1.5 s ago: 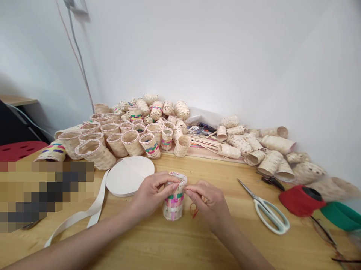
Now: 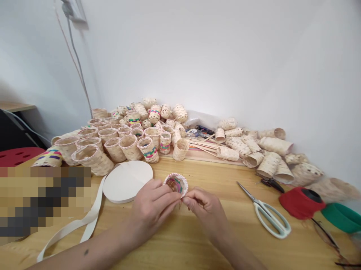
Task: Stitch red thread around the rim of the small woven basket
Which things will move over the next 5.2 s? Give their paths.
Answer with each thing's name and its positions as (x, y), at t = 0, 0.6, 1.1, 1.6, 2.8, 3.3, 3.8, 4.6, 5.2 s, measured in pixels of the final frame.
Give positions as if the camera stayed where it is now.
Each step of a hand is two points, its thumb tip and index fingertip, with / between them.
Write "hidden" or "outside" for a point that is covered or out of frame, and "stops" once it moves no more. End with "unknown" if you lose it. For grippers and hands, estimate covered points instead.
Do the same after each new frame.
small woven basket with pink and green bands: (175, 188) (177, 188) (183, 193) (179, 212) (197, 188) (219, 175) (228, 170) (224, 173) (223, 174)
red thread with needle: (185, 202) (186, 198) (189, 209) (185, 205) (177, 200) (176, 181) (178, 177) (183, 172) (183, 176)
left hand: (177, 198)/(182, 198) (177, 199)/(186, 198) (180, 205)/(188, 202) (182, 203)/(181, 204) (169, 181)/(172, 185) (142, 160)/(151, 160) unknown
right hand: (184, 198)/(183, 208) (194, 190)/(189, 183) (191, 195)/(189, 200) (190, 194)/(189, 201) (211, 176)/(211, 183) (237, 162)/(235, 169) (250, 161)/(244, 166) (241, 161)/(238, 166) (241, 162)/(237, 165)

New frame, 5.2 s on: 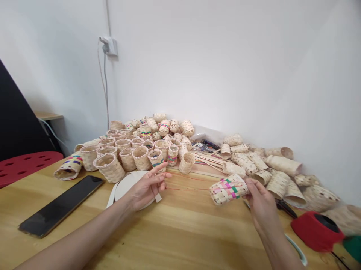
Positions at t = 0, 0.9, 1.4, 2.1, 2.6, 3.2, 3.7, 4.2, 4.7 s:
small woven basket with pink and green bands: (228, 190) (228, 192) (225, 200) (224, 204) (222, 205) (223, 202) stops
red thread with needle: (189, 189) (187, 188) (185, 190) (182, 180) (180, 176) (185, 185) (183, 185) (181, 175) (173, 170)
tall plain woven basket: (110, 167) (110, 167) (110, 167) (110, 167) (110, 167) (110, 167) (110, 167) (110, 167) (88, 169)
left hand: (165, 177)/(167, 164) (162, 174)/(157, 158) (157, 170)/(151, 157) (145, 163)/(142, 154) (137, 159)/(132, 150) (148, 161)/(146, 154) (144, 158)/(143, 154) (133, 148)/(134, 144) (132, 150)/(132, 143)
right hand: (245, 179)/(242, 182) (244, 179)/(242, 182) (238, 182)/(237, 187) (235, 183)/(235, 189) (234, 184)/(234, 192) (235, 183)/(235, 189) (236, 182)/(235, 187) (234, 182)/(234, 189) (235, 184)/(236, 190)

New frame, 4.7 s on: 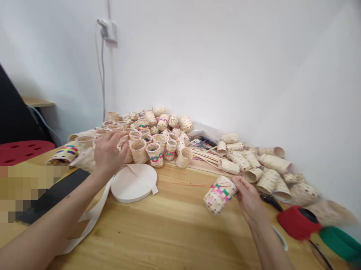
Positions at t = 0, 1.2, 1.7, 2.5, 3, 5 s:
small woven basket with pink and green bands: (220, 195) (184, 241) (180, 236) (178, 234) (180, 233) (191, 202)
red thread with needle: (172, 164) (209, 207) (188, 216) (193, 209) (196, 204) (198, 191)
tall plain woven basket: (86, 159) (63, 199) (49, 230) (48, 230) (44, 230) hidden
left hand: (132, 142)/(132, 135) (192, 217)/(189, 223) (188, 212)/(186, 217) (185, 209)/(185, 213) (184, 208)/(186, 211) unknown
right hand: (232, 179)/(232, 185) (226, 178)/(227, 183) (204, 196)/(199, 196) (197, 196)/(201, 204) (200, 190)/(203, 199) (201, 192)/(201, 203)

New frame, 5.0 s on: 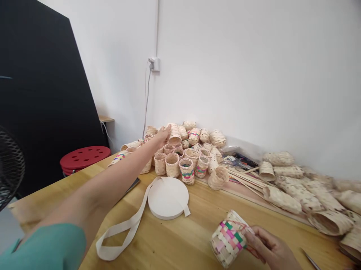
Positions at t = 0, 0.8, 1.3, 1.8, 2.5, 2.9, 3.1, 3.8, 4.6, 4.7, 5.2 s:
small woven basket with pink and green bands: (230, 239) (238, 240) (234, 236) (235, 234) (238, 239) (233, 218) (234, 218) (230, 218) (228, 214) (226, 211) (226, 209)
red thread with needle: (240, 227) (241, 233) (236, 233) (231, 222) (234, 222) (249, 226) (243, 231) (245, 231) (240, 233) (242, 235) (245, 236)
right hand: (244, 231)/(244, 245) (249, 241)/(248, 246) (242, 243)/(238, 244) (250, 237)/(247, 243) (257, 247)/(251, 251) (257, 241)/(250, 221) (254, 244)/(247, 230) (260, 239)/(258, 252) (244, 241)/(246, 253) (249, 245)/(251, 257) (255, 247)/(255, 259)

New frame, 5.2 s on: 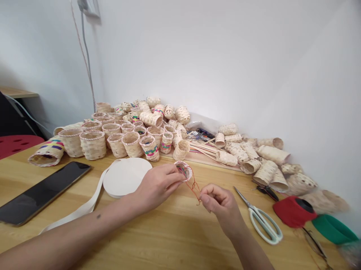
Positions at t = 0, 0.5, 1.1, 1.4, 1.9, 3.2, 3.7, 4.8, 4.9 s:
small woven basket with pink and green bands: (182, 173) (180, 178) (187, 207) (185, 207) (183, 212) (171, 246) (171, 245) (180, 181) (178, 186)
red thread with needle: (195, 189) (193, 190) (195, 192) (193, 197) (192, 205) (194, 208) (181, 215) (185, 204) (183, 205)
left hand: (182, 181)/(186, 181) (182, 180)/(186, 182) (187, 196)/(190, 200) (185, 194)/(188, 197) (183, 192)/(184, 197) (181, 213)/(180, 215) (182, 215)/(182, 216) (184, 186)/(187, 183) (183, 183)/(185, 181)
right hand: (200, 194)/(201, 203) (202, 206)/(196, 194) (199, 197)/(196, 190) (199, 191)/(202, 197) (195, 196)/(192, 195) (197, 194)/(192, 192) (186, 209)/(191, 216) (187, 209)/(187, 213) (184, 210)/(184, 215)

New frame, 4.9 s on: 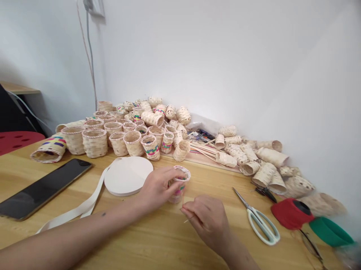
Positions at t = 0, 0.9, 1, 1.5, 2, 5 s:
red thread with needle: (183, 204) (189, 191) (189, 192) (189, 191) (187, 191) (194, 192)
left hand: (183, 182)/(185, 180) (182, 184)/(184, 186) (182, 184)/(184, 187) (183, 185)/(185, 188) (182, 187)/(183, 188) (181, 193)/(184, 194)
right hand: (184, 209)/(184, 214) (192, 191)/(188, 192) (191, 191)/(188, 191) (192, 192)/(188, 191) (192, 194)/(187, 197) (205, 234)/(200, 219)

